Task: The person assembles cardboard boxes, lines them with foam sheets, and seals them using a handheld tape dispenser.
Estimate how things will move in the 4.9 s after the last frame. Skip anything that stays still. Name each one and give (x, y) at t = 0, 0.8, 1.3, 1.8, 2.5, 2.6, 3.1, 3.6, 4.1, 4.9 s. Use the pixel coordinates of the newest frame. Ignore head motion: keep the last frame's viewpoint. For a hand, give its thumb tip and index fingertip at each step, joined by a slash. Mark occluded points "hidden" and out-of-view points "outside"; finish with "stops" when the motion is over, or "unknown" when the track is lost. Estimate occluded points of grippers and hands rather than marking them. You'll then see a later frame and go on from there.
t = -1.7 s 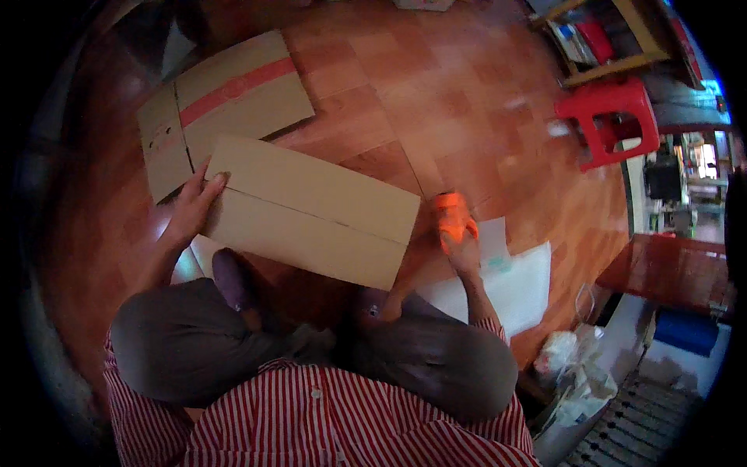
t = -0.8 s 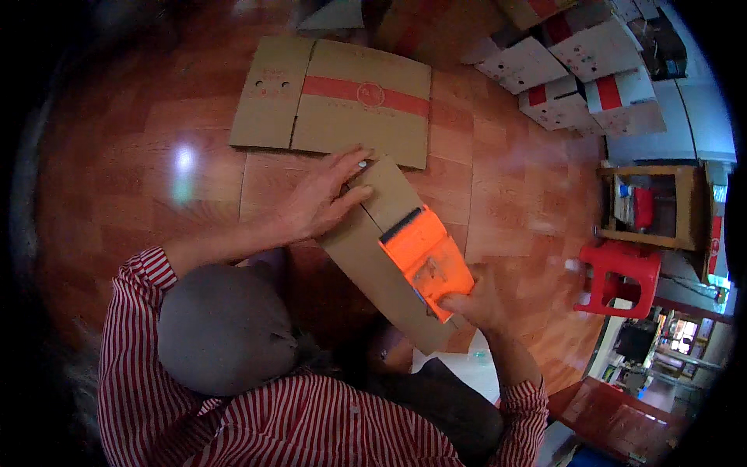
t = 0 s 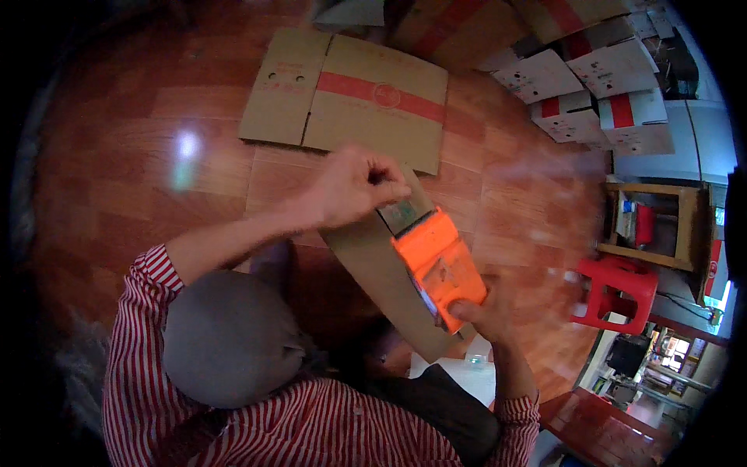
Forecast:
brown cardboard box with red stripe: (379, 259) (379, 259) (379, 258) (375, 257) (387, 261) (399, 262) (402, 267) (402, 270) (400, 274) (421, 266)
orange tape dispenser: (440, 269) (437, 283) (426, 282) (426, 280) (434, 284) (454, 305) (483, 373) (474, 377) (454, 339) (485, 332)
left hand: (403, 191)/(396, 193) (331, 128)/(327, 132) (352, 189)/(354, 189) (360, 150)/(380, 156) (357, 250)/(404, 202) (357, 246)/(400, 198) (347, 234)/(382, 180) (356, 237)/(379, 173) (374, 215)/(385, 172) (382, 221)/(391, 175)
right hand: (448, 307)/(443, 287) (445, 311)/(444, 301) (436, 305)/(439, 297) (434, 300)/(437, 291) (438, 312)/(436, 295) (451, 331)/(450, 311) (484, 394)/(486, 384) (473, 392)/(473, 385) (444, 346)/(447, 344) (495, 302)/(489, 289)

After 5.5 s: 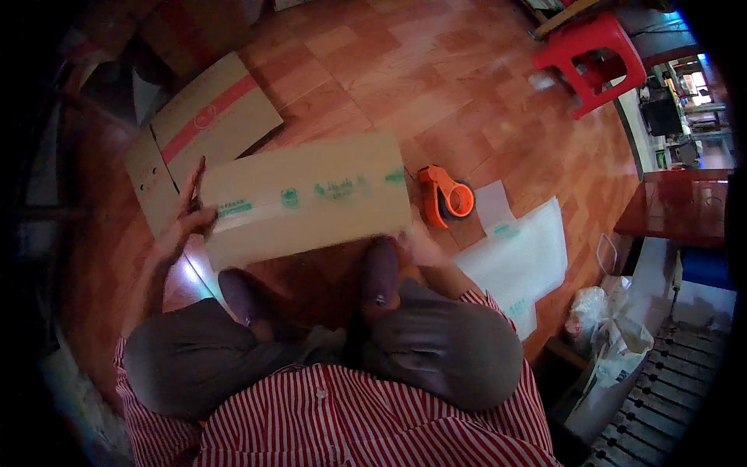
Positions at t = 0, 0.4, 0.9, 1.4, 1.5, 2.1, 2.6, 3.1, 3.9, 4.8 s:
brown cardboard box with red stripe: (306, 196) (269, 199) (265, 204) (265, 204) (265, 204) (265, 204) (265, 204) (273, 207) (255, 207) (268, 203)
orange tape dispenser: (446, 197) (434, 192) (413, 169) (316, 216) (312, 215) (390, 212) (382, 215) (376, 210) (413, 235) (360, 212)
left hand: (208, 219)/(201, 170) (216, 286)/(206, 272) (190, 201)/(197, 189) (256, 187)/(271, 185) (253, 185)/(265, 189) (167, 156)/(171, 163) (185, 171)/(186, 179) (241, 191)/(244, 183) (285, 175)/(281, 128) (281, 170)/(271, 121)
right hand: (391, 185)/(378, 186) (421, 201)/(442, 195) (419, 190)/(426, 176) (356, 254)/(360, 216) (352, 255)/(357, 215) (420, 241)/(420, 222) (409, 240)/(409, 227) (400, 224)/(393, 211) (429, 252)/(428, 241) (354, 229)/(362, 227)

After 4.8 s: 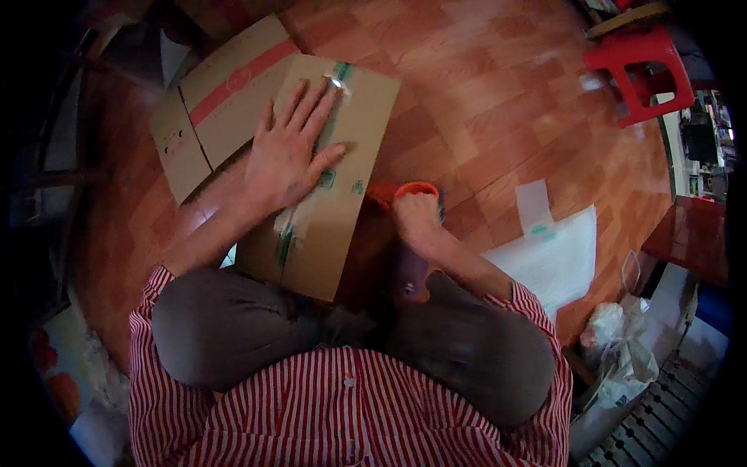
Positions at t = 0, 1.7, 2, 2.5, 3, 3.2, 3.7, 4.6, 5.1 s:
brown cardboard box with red stripe: (317, 181) (402, 112) stops
orange tape dispenser: (409, 197) (487, 199) stops
white foam sheet: (546, 257) (546, 257) (527, 271) (526, 271) (537, 266) (568, 275) (647, 182) (518, 100) (384, 140)
left hand: (334, 145)/(327, 92) (207, 132)/(238, 124) (193, 120)/(218, 109) (174, 74)/(202, 66) (283, 42)/(303, 31) (406, 98)/(420, 82) (542, 148)/(562, 80) outside (247, 130)/(262, 94)
right hand: (399, 214)/(407, 213) (448, 181)/(462, 174) (508, 279)/(521, 281) (509, 288)/(511, 290) (570, 281)/(572, 282) (626, 253)/(626, 256) unknown

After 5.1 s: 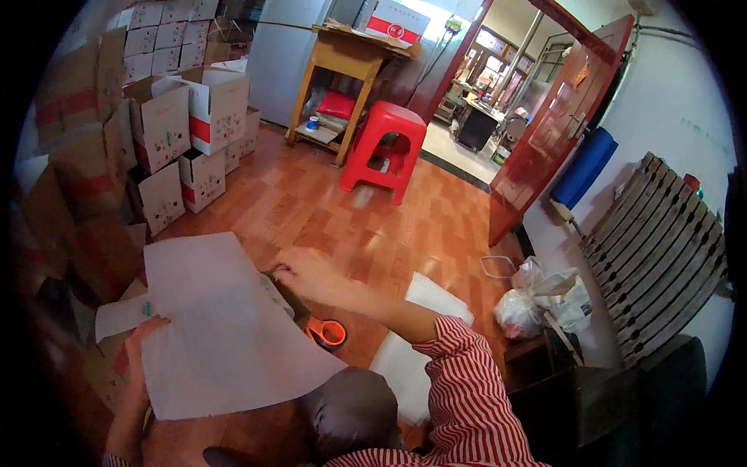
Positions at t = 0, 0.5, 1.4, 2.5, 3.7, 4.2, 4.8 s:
brown cardboard box with red stripe: (284, 301) (284, 301) (284, 301) hidden (250, 327) (245, 324) (187, 241)
white foam sheet: (222, 327) (194, 342) (193, 275) (220, 327) (237, 315) (236, 314) (194, 206)
left hand: (168, 343)/(167, 324) (167, 339)/(167, 316) (152, 301)/(152, 280) (184, 386)/(190, 364) (233, 349)/(229, 343) (162, 348)/(166, 342) (130, 416)/(129, 415)
right hand: (284, 275)/(280, 268) (306, 341)/(284, 300) (293, 220)/(273, 209) (328, 301)/(320, 294) (264, 318)/(265, 313) (311, 324)/(302, 317) (230, 240)/(232, 234)

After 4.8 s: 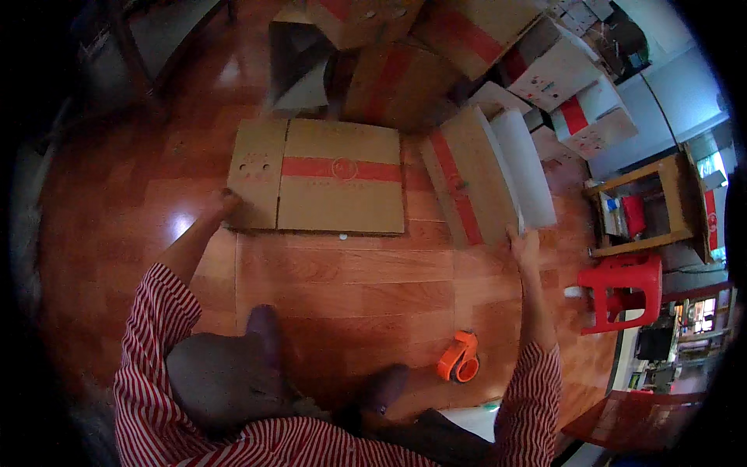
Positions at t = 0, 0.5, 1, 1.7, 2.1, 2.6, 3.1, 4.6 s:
white foam sheet: (521, 169) (512, 144) stops
brown cardboard box with red stripe: (317, 176) (323, 175) (357, 193) (388, 317) (394, 327) (372, 314) (385, 325) (381, 315)
left hand: (239, 200)/(239, 195) (239, 188)/(238, 187) (245, 164)/(229, 182) (334, 303)/(320, 292) (342, 291)/(320, 282) (320, 216)/(328, 208) (351, 279)/(357, 278) (333, 295)/(334, 244)
right hand: (512, 230)/(516, 227) (399, 218)/(408, 217) (498, 222)/(502, 223) (428, 338)/(440, 314) (409, 362)/(417, 346) (384, 405)/(391, 396) (376, 387)/(397, 387) (415, 358)/(430, 322)

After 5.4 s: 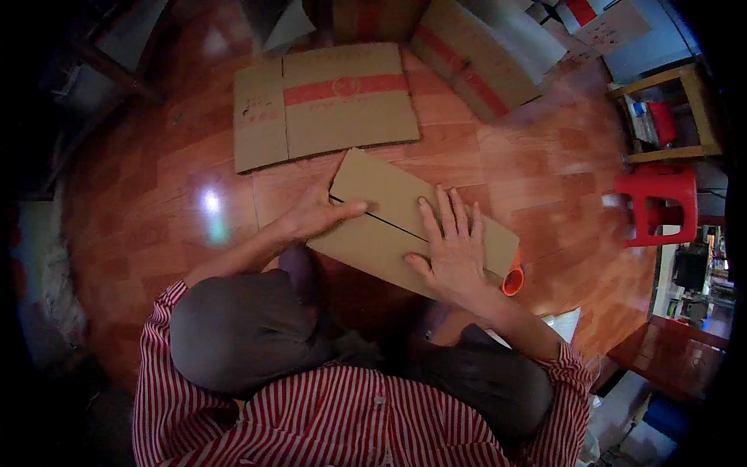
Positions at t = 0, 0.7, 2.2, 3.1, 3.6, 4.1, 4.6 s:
orange tape dispenser: (514, 278) (514, 278) (416, 241) (444, 252) (462, 254) (456, 253) (448, 249)
brown cardboard box with red stripe: (403, 228) (404, 240) (383, 246) (360, 233) (360, 233) (360, 233) (380, 236)
left hand: (368, 209)/(357, 153) (338, 189)/(329, 162) (353, 187)/(345, 155) (381, 206)/(381, 214) (291, 135)/(292, 144) (309, 151)/(310, 159) (344, 186)/(345, 174)
right hand: (416, 254)/(429, 202) (498, 235)/(488, 231) (447, 273)/(447, 244) (457, 279)/(454, 258) (474, 281)/(469, 266) (466, 274)/(463, 267) (455, 263)/(457, 258)

